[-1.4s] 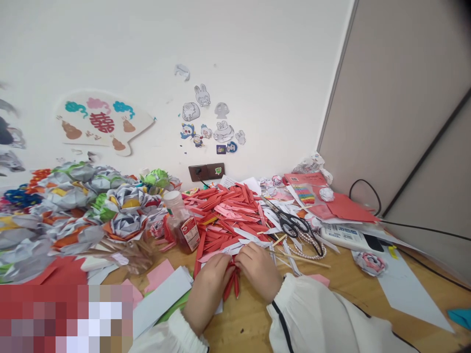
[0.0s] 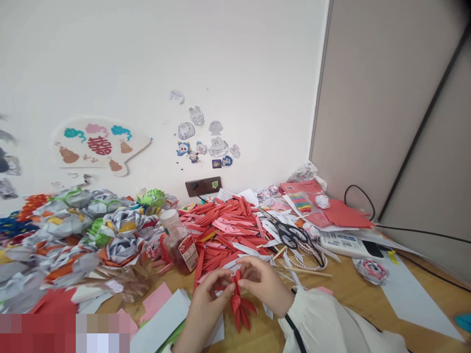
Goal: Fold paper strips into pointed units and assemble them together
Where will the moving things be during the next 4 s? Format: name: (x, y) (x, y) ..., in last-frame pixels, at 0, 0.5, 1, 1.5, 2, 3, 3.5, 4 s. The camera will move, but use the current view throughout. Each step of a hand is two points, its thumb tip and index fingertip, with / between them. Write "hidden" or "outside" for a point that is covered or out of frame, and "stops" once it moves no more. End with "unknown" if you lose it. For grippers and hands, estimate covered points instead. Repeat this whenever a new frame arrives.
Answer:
red and white folded paper assembly: (239, 301) (235, 285) (238, 283) (236, 287) (242, 303) (239, 301) (245, 306) (241, 304)
left hand: (235, 284)/(235, 275) (232, 288)/(237, 280) (232, 295)/(239, 281) (229, 291)/(236, 290) (238, 291)/(237, 299) (237, 308)/(235, 302) (241, 301)/(237, 301) unknown
right hand: (239, 282)/(235, 266) (242, 277)/(236, 271) (245, 279)/(240, 275) (243, 284)/(238, 282) (240, 294)/(239, 288) (246, 307)/(241, 294) (244, 302)/(237, 292) (244, 298)/(237, 291)

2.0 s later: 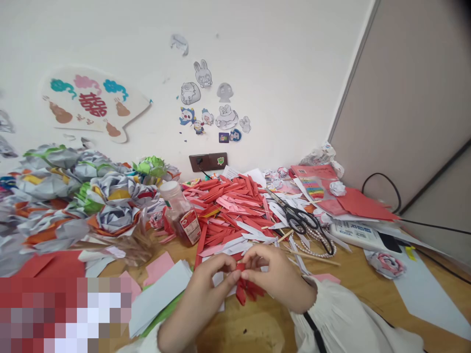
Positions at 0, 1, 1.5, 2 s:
left hand: (240, 271)/(238, 278) (236, 283)/(235, 278) (241, 278)/(237, 278) unknown
right hand: (242, 273)/(241, 268) (246, 284)/(241, 271) (244, 279)/(238, 269) (245, 275)/(238, 268)

